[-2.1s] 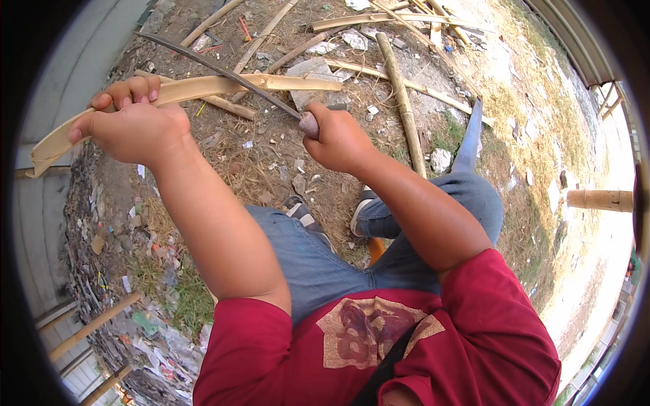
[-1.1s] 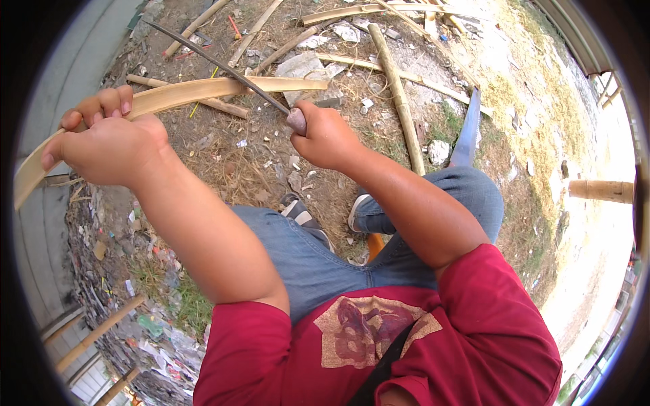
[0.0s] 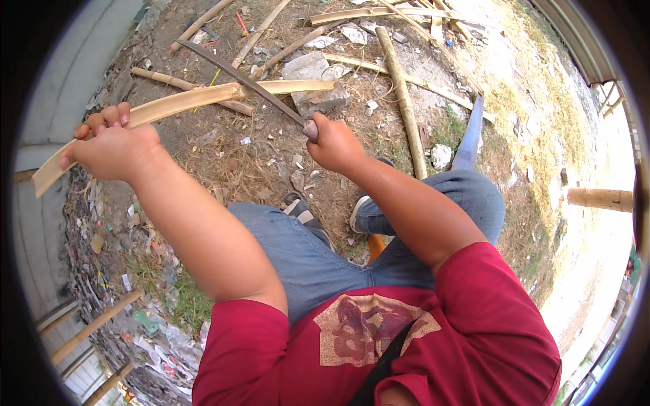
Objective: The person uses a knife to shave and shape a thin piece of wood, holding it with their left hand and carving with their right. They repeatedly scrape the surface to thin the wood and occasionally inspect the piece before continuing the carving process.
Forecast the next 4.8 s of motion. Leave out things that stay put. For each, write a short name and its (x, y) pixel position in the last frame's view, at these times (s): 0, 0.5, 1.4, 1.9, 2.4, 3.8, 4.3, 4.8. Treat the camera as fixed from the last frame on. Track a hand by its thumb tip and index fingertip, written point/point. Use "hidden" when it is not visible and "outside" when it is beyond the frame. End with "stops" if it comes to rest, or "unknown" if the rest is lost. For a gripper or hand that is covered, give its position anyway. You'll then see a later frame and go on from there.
thin bamboo strip: (198, 97) (203, 100) (198, 104) (198, 106) (200, 106) (180, 103) (181, 95) (186, 92)
long machete knife: (256, 88) (276, 86) (333, 95) (336, 93) (341, 95) (209, 100) (246, 68) (234, 70)
left hand: (61, 165)/(90, 127) (63, 171)/(90, 137) (73, 174)/(96, 143) (75, 180)/(96, 146) (77, 182)/(99, 147) (60, 168)/(96, 130) (47, 171)/(96, 122) (46, 170)/(99, 115)
right hand: (317, 136)/(323, 131) (318, 143)/(323, 136) (341, 142)/(348, 138) (346, 139)/(352, 135) (349, 140)/(355, 137) (287, 147)/(289, 135) (314, 129)/(313, 124) (308, 127)/(309, 119)

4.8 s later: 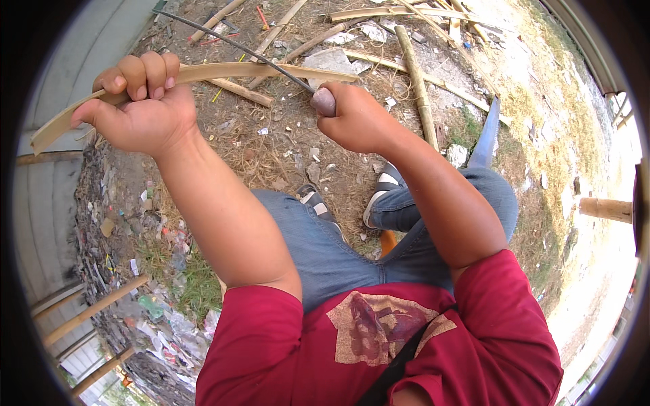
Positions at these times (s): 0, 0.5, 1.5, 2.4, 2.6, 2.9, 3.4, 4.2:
thin bamboo strip: (213, 70) (219, 66) (229, 73) (222, 79) (220, 80) (223, 79) (226, 85) (218, 95)
long machete knife: (259, 57) (273, 52) (284, 68) (354, 84) (287, 71) (362, 86) (363, 88) (253, 103)
left hand: (64, 134)/(124, 85) (58, 130)/(121, 82) (71, 134)/(113, 99) (79, 138)/(115, 104) (78, 139)/(113, 105) (84, 144)/(115, 110) (89, 148)/(118, 115) (97, 167)/(121, 123)
right hand: (329, 116)/(331, 108) (326, 115)/(330, 111) (331, 124)/(335, 115) (361, 130)/(367, 128) (333, 131)/(338, 123) (363, 131)/(370, 127) (366, 133)/(371, 132) (323, 148)/(323, 137)

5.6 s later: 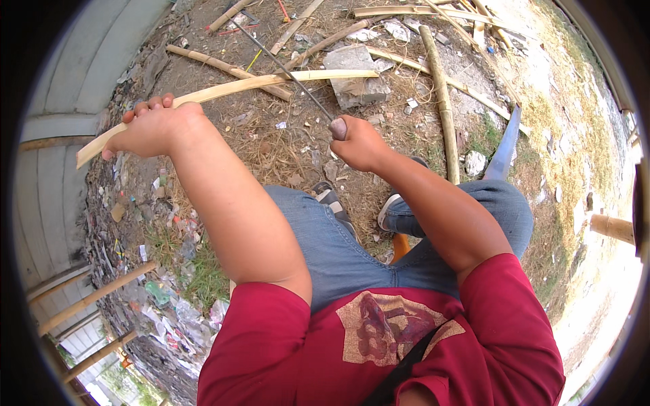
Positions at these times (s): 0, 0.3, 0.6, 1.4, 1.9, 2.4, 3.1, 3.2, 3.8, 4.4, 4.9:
thin bamboo strip: (234, 87) (234, 82) (231, 85) (231, 88) (228, 93) (210, 82) (198, 89) (198, 89) (207, 79) (224, 70) (225, 63)
long machete knife: (292, 77) (328, 75) (281, 77) (337, 77) (342, 84) (331, 47) (281, 48) (277, 51) (300, 36) (327, 28) outside
left hand: (101, 163)/(131, 117) (98, 159)/(132, 107) (97, 165)/(129, 114) (96, 172)/(123, 127) (93, 185)/(116, 139) (87, 221)/(96, 175) (103, 244)/(103, 201) (103, 245)/(103, 203) (104, 243)/(104, 203) (103, 239)/(103, 197) (104, 228)/(106, 182)
right hand: (334, 143)/(338, 135) (353, 134)/(356, 129) (336, 137)/(339, 128) (361, 132)/(367, 130) (367, 138)/(373, 134) (355, 120)/(362, 111) (379, 69)/(388, 64) (377, 69)/(387, 63) (405, 60)/(410, 56) (420, 61)/(422, 52) (446, 42)/(459, 44)

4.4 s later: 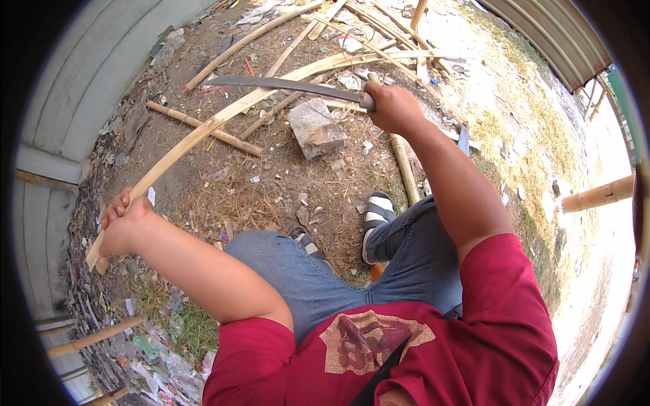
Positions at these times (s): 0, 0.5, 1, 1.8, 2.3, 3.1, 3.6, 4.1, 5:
thin bamboo strip: (213, 124) (215, 117) (250, 142) (332, 68) (316, 37) (315, 53) (299, 86) (276, 87) (246, 92)
long machete knife: (295, 86) (381, 38) (278, 65) (371, 37) (443, 27) (334, 39) (364, 29) (340, 39) (369, 32)
left hand: (101, 266)/(105, 225) (105, 255)/(111, 211) (100, 175)/(133, 145) (332, 132)/(320, 120) (291, 92)/(282, 102) (279, 101)/(265, 116) (249, 131)/(236, 141) (209, 185)/(199, 206) (186, 230)/(184, 251)
right hand: (371, 106)/(372, 98) (389, 86)/(401, 85) (334, 136)/(330, 122) (344, 82)/(349, 76) (408, 50)/(417, 59) (401, 77)/(403, 74) (414, 75)/(414, 76) (397, 79)/(398, 80) (404, 88)/(407, 85)

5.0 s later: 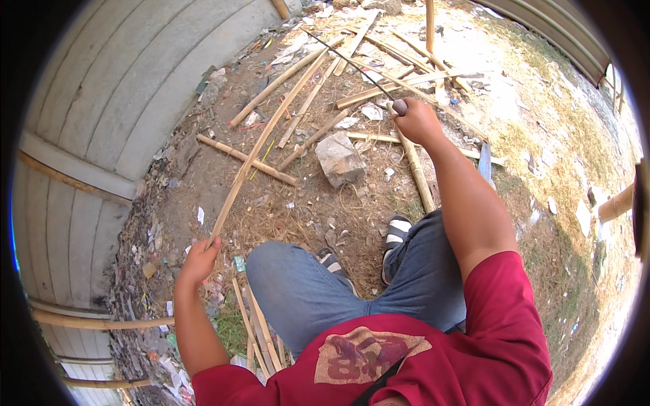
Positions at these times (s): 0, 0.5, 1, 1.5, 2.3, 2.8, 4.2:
thin bamboo strip: (266, 132) (283, 112) (293, 115) (300, 114) (302, 90) (292, 124) (290, 162)
long machete knife: (357, 68) (268, 151) (276, 130) (286, 126) (336, 63) (328, 75) (291, 150)
left hand: (219, 238)/(217, 255) (245, 198)/(245, 206) (239, 197)/(228, 209) (256, 193)/(245, 204) (250, 172)/(233, 175) (241, 198)/(229, 210) (233, 246)/(228, 265)
right hand: (396, 113)/(401, 110) (345, 148)/(345, 142) (354, 138)/(353, 135) (356, 134)/(356, 131) (382, 101)/(388, 95) (393, 103)/(397, 100) (362, 136)/(362, 136)

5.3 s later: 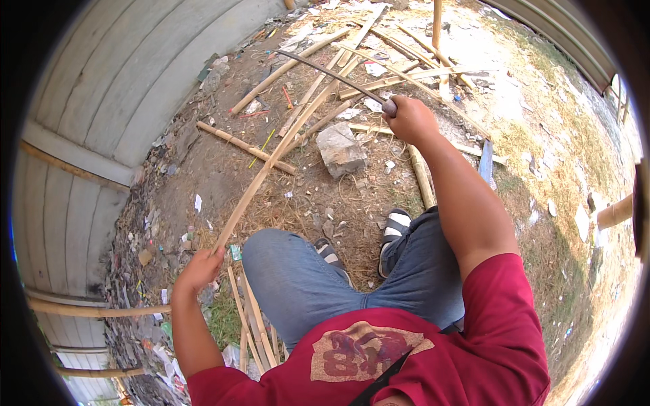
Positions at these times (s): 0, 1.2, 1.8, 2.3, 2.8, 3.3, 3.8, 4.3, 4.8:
thin bamboo strip: (286, 141) (288, 133) (280, 141) (291, 170) (291, 150) (281, 146) (295, 160) (291, 151) (287, 149)
long machete knife: (340, 78) (364, 51) (360, 52) (316, 96) (264, 180) (274, 124) (299, 103) (310, 81) (317, 89)
left hand: (223, 247)/(219, 266) (229, 238)/(222, 261) (221, 259)/(217, 279) (231, 252)/(226, 262) (240, 241)/(237, 252) (251, 242)/(237, 250) (251, 253)/(234, 259) (254, 257)/(238, 263) (249, 268)/(233, 270)
right hand: (387, 112)/(394, 112) (387, 96)/(395, 94) (391, 101)/(399, 98) (383, 119)/(390, 114) (345, 161)/(342, 151) (346, 146)/(353, 135) (363, 130)/(369, 125) (371, 122)/(378, 118) (374, 122)/(379, 119)

